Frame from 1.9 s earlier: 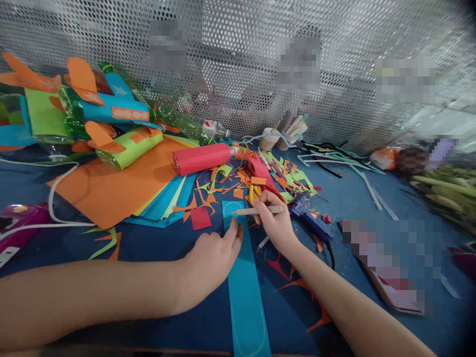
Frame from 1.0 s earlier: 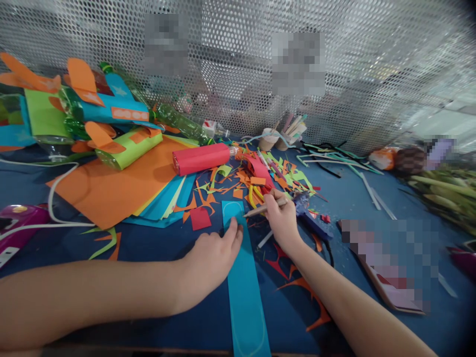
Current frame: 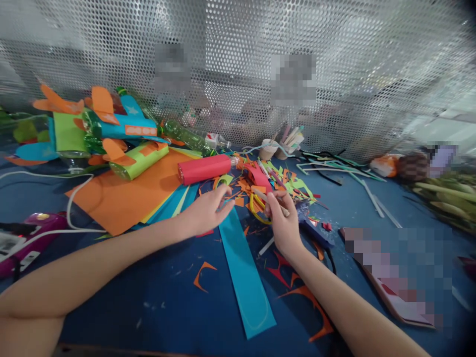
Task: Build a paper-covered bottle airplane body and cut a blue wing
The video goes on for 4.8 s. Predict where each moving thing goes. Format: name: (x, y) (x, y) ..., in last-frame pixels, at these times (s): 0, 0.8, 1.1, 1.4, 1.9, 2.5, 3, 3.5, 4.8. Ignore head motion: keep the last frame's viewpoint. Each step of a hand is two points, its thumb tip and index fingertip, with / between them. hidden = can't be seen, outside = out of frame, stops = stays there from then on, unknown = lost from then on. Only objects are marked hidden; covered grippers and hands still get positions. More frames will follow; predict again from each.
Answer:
blue paper strip: (244, 266) (243, 269) (243, 269) (243, 269) (243, 269) (243, 269) (236, 265) (226, 249) (239, 212)
beige marker pen: (270, 202) (254, 212) (247, 213) (230, 212) (226, 223) (248, 191) (231, 192) hidden hidden
left hand: (230, 201)/(232, 199) (228, 216)/(239, 207) (227, 219)/(239, 206) (207, 174)/(217, 180) (212, 177)/(227, 189) (226, 192)/(224, 193) (230, 223)/(227, 200) (225, 203)/(228, 184) (244, 164)/(242, 172)
right hand: (271, 195)/(271, 200) (255, 202)/(259, 215) (249, 208)/(251, 216) (244, 214)/(242, 216) (235, 224)/(234, 227) (256, 202)/(253, 186) (264, 207)/(266, 201) (253, 207)/(255, 206) unknown

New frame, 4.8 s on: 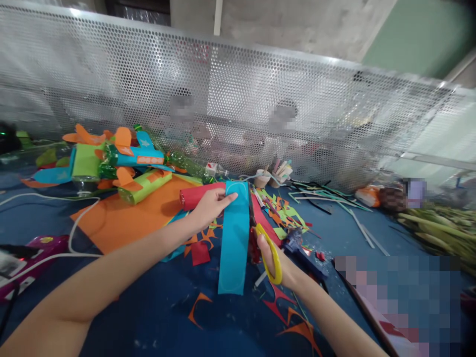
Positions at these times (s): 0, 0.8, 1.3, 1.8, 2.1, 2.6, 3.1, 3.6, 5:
blue paper strip: (235, 238) (230, 239) (225, 240) (225, 240) (226, 240) (231, 241) (239, 243) (243, 248) (229, 244)
left hand: (239, 195)/(239, 201) (238, 194)/(238, 202) (243, 207)/(241, 201) (243, 207)/(241, 201) (244, 207)/(241, 201) (246, 208)/(242, 202) (247, 209)/(243, 202) (247, 210)/(244, 208) (241, 197)/(240, 207)

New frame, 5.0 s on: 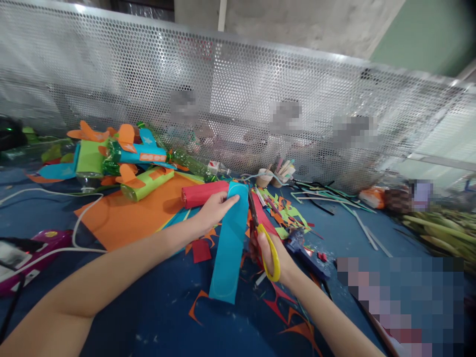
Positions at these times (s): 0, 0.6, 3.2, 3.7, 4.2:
blue paper strip: (231, 242) (227, 246) (224, 245) (210, 231) (203, 221)
left hand: (243, 196)/(242, 205) (245, 200)/(244, 209) (243, 199)/(241, 209) (239, 196)/(238, 203) (235, 195)/(235, 193)

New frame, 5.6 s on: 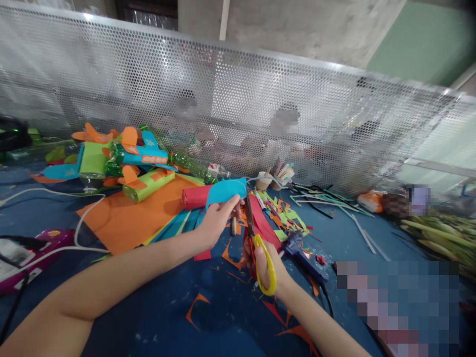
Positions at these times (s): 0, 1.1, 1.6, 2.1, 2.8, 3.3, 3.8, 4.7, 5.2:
left hand: (239, 197)/(242, 208) (245, 208)/(243, 226) (245, 209)/(243, 226) (245, 208)/(243, 226) (241, 205)/(243, 220) (237, 200)/(236, 214) (234, 198)/(234, 211) (239, 199)/(234, 208) (241, 198)/(238, 209)

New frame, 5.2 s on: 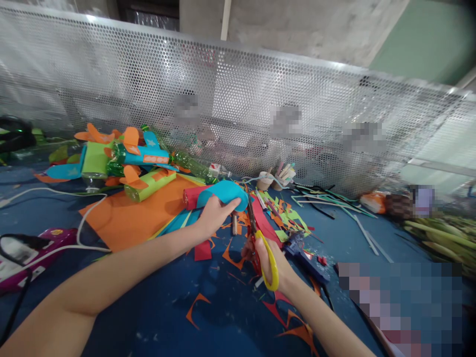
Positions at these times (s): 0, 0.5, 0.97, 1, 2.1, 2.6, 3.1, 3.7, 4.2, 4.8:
blue paper strip: (219, 191) (219, 191) (221, 192) (221, 192) (222, 190) (223, 188) (228, 187) stops
left hand: (241, 198)/(239, 209) (241, 199)/(239, 208) (240, 198)/(239, 204) (241, 198)/(239, 205) (237, 196)/(235, 198) (234, 195)/(234, 194) (238, 199)/(236, 199) (240, 201)/(240, 194) stops
right hand: (254, 237)/(247, 255) (253, 236)/(250, 256) (253, 236)/(252, 257) (253, 236)/(252, 257) (251, 235)/(255, 257) (250, 236)/(256, 258) (252, 237)/(243, 256) (252, 234)/(248, 257) (251, 234)/(257, 254) (251, 234)/(257, 253)

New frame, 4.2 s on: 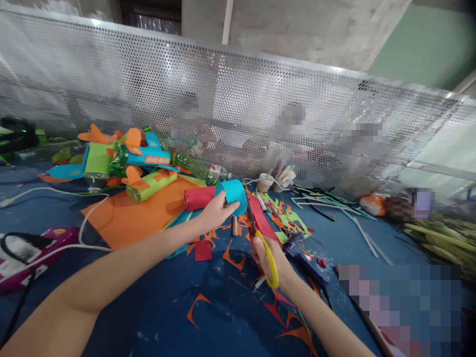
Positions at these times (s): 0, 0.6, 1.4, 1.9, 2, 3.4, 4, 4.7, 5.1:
blue paper strip: (231, 189) (231, 190) (232, 190) (244, 209) (244, 208) (213, 251) (236, 236) (244, 238) (248, 234)
yellow and red handled scissors: (255, 234) (256, 235) (260, 230) (271, 225) (271, 225) (275, 221) (266, 225) (264, 232) (264, 233)
left hand: (240, 204)/(239, 197) (240, 203)/(239, 196) (242, 207)/(240, 201) (247, 230)/(247, 216) (246, 231)/(247, 216) (244, 213)/(241, 242) (243, 203)/(245, 207) (248, 202)/(248, 206) (248, 204)/(247, 208)
right hand: (251, 235)/(257, 254) (251, 234)/(257, 254) (253, 231)/(255, 253) (248, 233)/(259, 235) (248, 233)/(259, 236) (260, 234)/(263, 235) (270, 221)/(254, 241) (258, 232)/(247, 241) (259, 232)/(259, 252)

